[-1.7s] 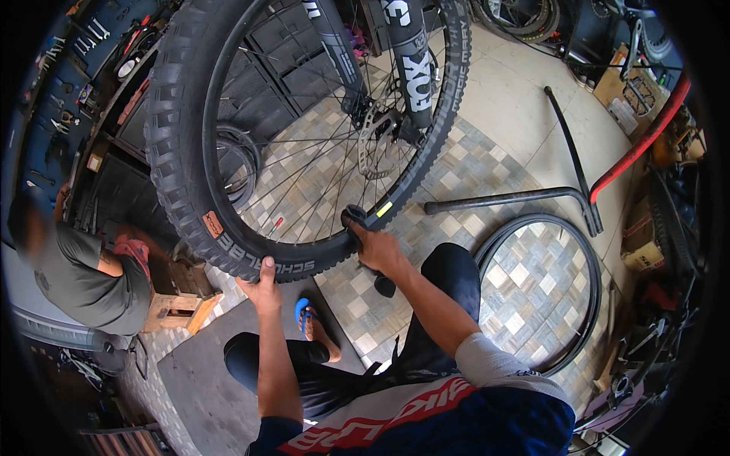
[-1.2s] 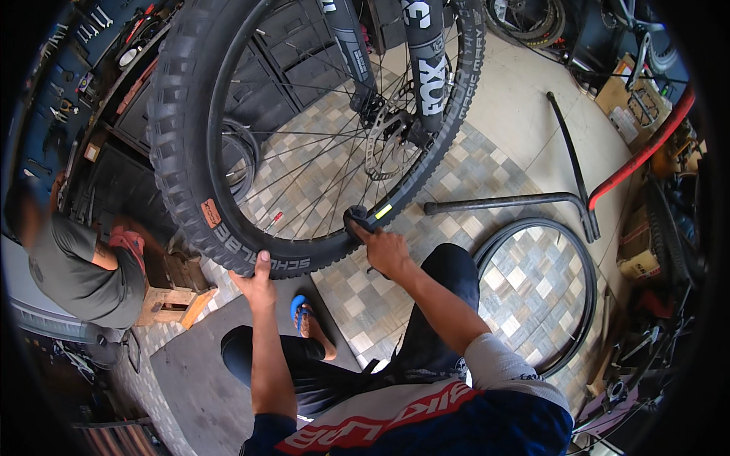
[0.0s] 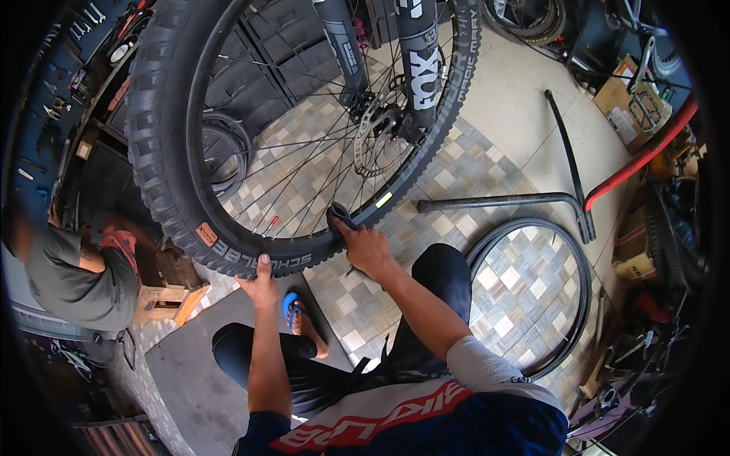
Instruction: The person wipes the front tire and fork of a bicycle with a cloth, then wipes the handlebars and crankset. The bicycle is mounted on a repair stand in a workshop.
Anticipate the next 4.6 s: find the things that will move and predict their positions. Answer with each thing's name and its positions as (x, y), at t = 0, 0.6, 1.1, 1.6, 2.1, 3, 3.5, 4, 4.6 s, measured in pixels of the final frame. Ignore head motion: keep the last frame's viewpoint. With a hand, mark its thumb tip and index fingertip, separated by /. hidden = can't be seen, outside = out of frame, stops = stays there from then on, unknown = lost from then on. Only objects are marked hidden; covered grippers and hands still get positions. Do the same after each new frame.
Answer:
dark grey cloth: (340, 219) (337, 224) (343, 222) (325, 232) (331, 229) (348, 224) (350, 219) (331, 238) (331, 228)
left hand: (261, 254)/(248, 245) (262, 256)/(246, 245) (269, 256)/(255, 246) (269, 258)/(250, 246) (275, 259)/(256, 246) (266, 257)/(246, 248) stops
right hand: (354, 248)/(336, 215) (354, 247)/(333, 220) (349, 255)/(343, 216) (340, 267)/(325, 232) (347, 257)/(332, 221) (358, 250)/(343, 218) (362, 248)/(349, 214) (340, 263)/(335, 224) (346, 258)/(334, 223)

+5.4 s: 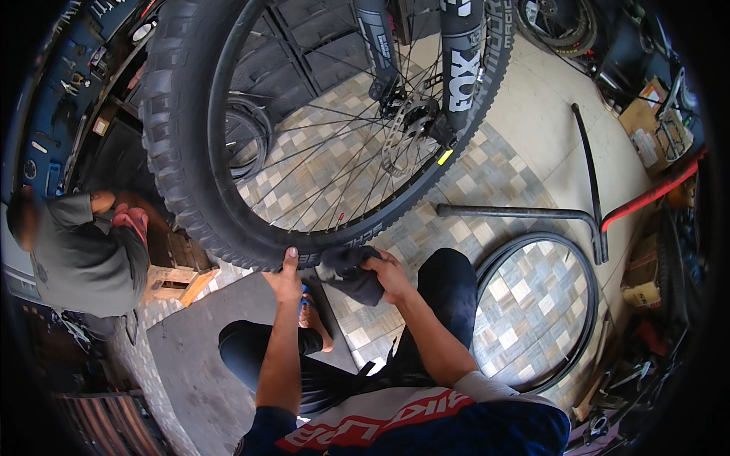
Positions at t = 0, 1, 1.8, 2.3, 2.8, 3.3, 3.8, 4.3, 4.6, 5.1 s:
dark grey cloth: (350, 274) (356, 228) (382, 215) (338, 256) (339, 261) (417, 198) (336, 253) (387, 223) (379, 232) (342, 256)
left hand: (290, 249)/(277, 240) (293, 247)/(274, 236) (302, 258)/(286, 243) (259, 266)/(245, 245) (289, 278)/(291, 262) (218, 282)/(220, 237) (243, 293)/(245, 246) (264, 285)/(264, 244) (301, 303)/(289, 264) (241, 260)/(232, 227)
right hand: (360, 263)/(350, 248) (358, 249)/(358, 229) (380, 243)/(379, 206) (330, 281)/(341, 234) (332, 296)/(336, 247) (417, 205)/(426, 195) (333, 256)/(341, 246) (381, 230)/(392, 223) (368, 242)/(380, 234) (338, 255)/(350, 242)

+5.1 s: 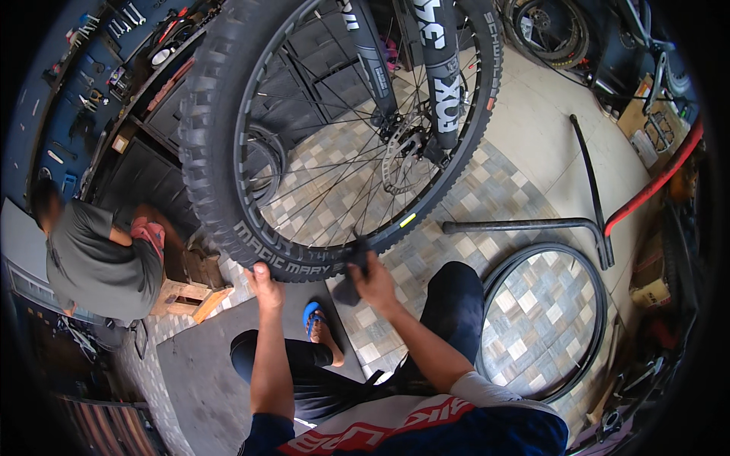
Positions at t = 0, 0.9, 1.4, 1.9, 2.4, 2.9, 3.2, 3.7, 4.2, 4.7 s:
dark grey cloth: (352, 269) (302, 255) (402, 272) (470, 240) (462, 174) (485, 164) (500, 194) (529, 371) hidden hidden
dark mountain bike with knobby tires: (354, 137) (354, 129) (375, 121) (376, 123) (380, 97) (346, 33) outside hidden hidden hidden
left hand: (258, 269)/(249, 240) (264, 270)/(258, 243) (254, 250)/(251, 231) (257, 248)/(255, 230) (263, 247)/(255, 230) (247, 262)/(254, 193) (226, 207)/(246, 142) (155, 0)/outside (86, 52)/outside unknown
right hand: (348, 268)/(359, 256) (311, 265)/(310, 250) (409, 279)/(407, 262) (494, 221)/(479, 212) (456, 167)/(465, 159) (476, 163)/(490, 162) (490, 203)/(510, 191) (516, 338)/(538, 363) unknown

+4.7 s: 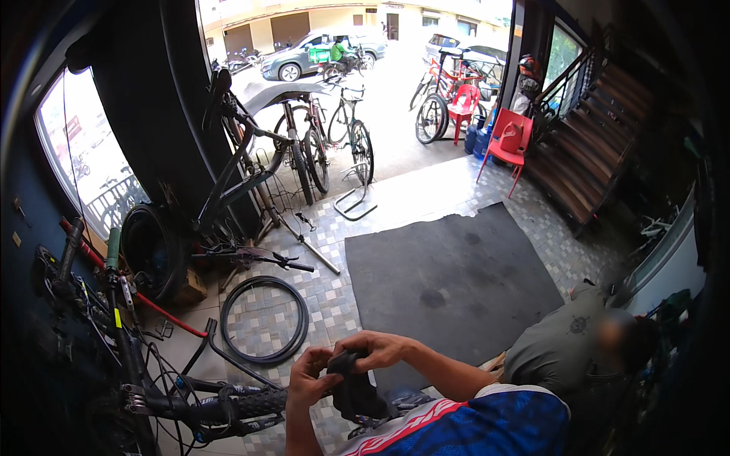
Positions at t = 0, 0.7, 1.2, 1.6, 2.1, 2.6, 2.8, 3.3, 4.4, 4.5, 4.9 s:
dark grey cloth: (354, 382) (347, 407) (301, 452) (263, 429) (256, 434) (259, 433) (248, 421) (253, 422) (263, 438) (265, 440) (269, 430)
dark mountain bike with knobby tires: (160, 393) (160, 393) (160, 393) (188, 400) stops
left hand: (341, 374)/(328, 352) (359, 421)/(351, 416) (242, 455)/(217, 443) (210, 402)/(198, 393) stops
right hand: (351, 371)/(335, 361) (365, 430)/(334, 388) (297, 445)/(289, 441) (254, 434)/(257, 415) (241, 433)/(244, 419) (249, 435)/(252, 427) (251, 427)/(252, 415) (259, 429)/(261, 420) (251, 428)/(252, 426) (253, 430)/(255, 429) (254, 417)/(252, 416)

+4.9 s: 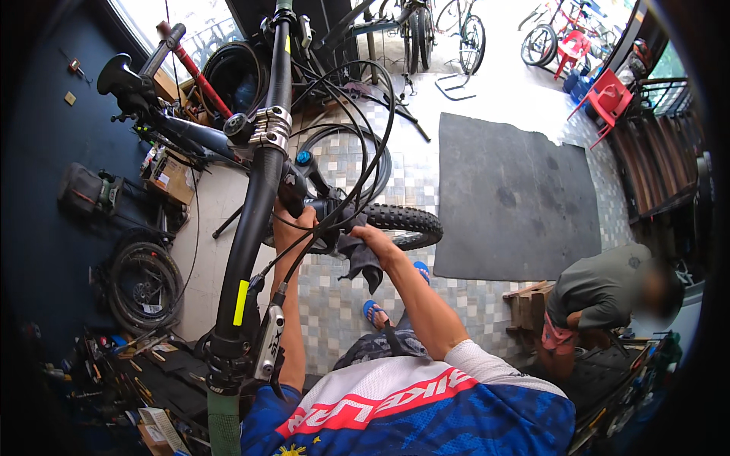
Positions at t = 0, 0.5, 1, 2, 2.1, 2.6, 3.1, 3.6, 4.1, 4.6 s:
dark grey cloth: (359, 253) (359, 295) (359, 270) (343, 213) (348, 231) (346, 207) (342, 229) (335, 234) (346, 271) (338, 267)
dark mountain bike with knobby tires: (294, 190) (291, 182) (291, 179) (290, 185) (288, 185) (290, 182) (294, 179) (284, 174) (280, 173) (276, 172)
right hand: (350, 232)/(345, 233) (350, 294)/(350, 282) (349, 275)/(353, 267) (343, 212)/(345, 208) (347, 231)/(346, 226) (344, 208)/(346, 203) (344, 248)/(346, 244) (337, 257)/(334, 236) (347, 282)/(344, 269) (330, 270)/(330, 253)

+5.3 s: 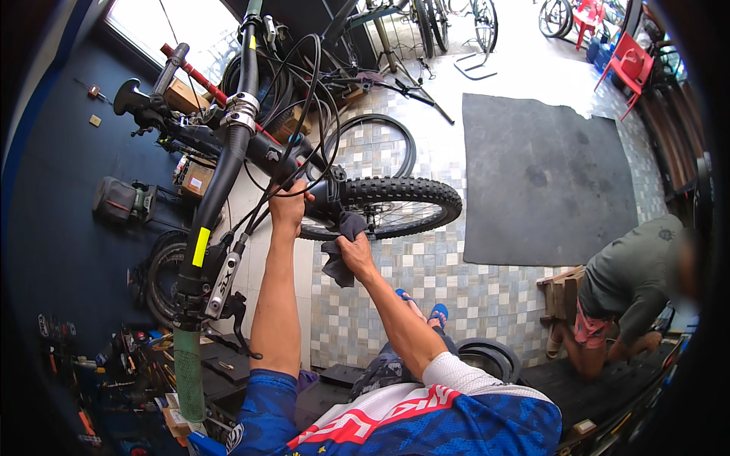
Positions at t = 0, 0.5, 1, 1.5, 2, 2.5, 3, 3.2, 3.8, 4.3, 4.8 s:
dark grey cloth: (344, 245) (347, 244) (370, 280) (391, 267) (310, 269) (308, 205) (315, 194) (306, 194) (331, 233) (347, 255) (360, 236)
left hand: (303, 180)/(304, 176) (304, 181)/(305, 183) (303, 181)/(303, 184) (312, 163)/(317, 166) (313, 280)/(322, 265) (320, 180)/(326, 176) (305, 180)/(302, 177) (288, 171)/(279, 173) (316, 243)/(316, 240) (348, 287)/(348, 284) (348, 250)/(347, 246)
right hand: (340, 239)/(340, 222) (342, 238)/(345, 217) (363, 271)/(369, 267) (404, 278)/(404, 275) (324, 274)/(321, 258) (341, 188)/(340, 172) (351, 165)/(358, 164) (355, 200)/(368, 191) (370, 228)/(379, 236) (375, 222)/(376, 237) (375, 278)/(379, 282)

